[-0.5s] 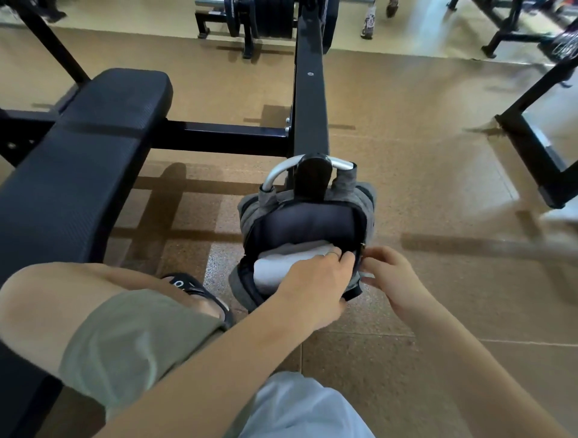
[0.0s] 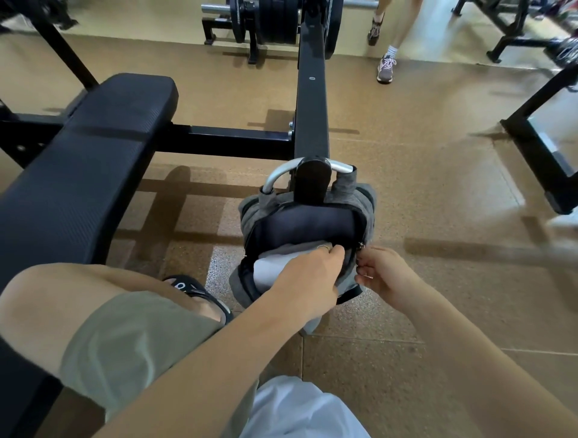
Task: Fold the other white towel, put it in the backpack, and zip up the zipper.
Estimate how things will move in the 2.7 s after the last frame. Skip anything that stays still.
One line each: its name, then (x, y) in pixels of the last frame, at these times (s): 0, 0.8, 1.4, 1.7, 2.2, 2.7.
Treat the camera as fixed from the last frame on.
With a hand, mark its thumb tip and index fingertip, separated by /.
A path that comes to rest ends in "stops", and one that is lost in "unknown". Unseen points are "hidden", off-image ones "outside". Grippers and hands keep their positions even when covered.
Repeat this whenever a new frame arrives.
gray backpack: (305, 246) (302, 257) (303, 246) (307, 256) (313, 261) (313, 239)
left hand: (332, 280)/(337, 262) (341, 247)/(345, 234) (341, 252)/(343, 247) (331, 221)/(323, 225) (235, 208)/(236, 225) (226, 235)/(227, 251)
right hand: (355, 261)/(358, 257) (351, 264)/(358, 267) (360, 251)/(362, 252) (365, 254)/(363, 251) (391, 249)/(389, 249) (249, 253)/(241, 227)

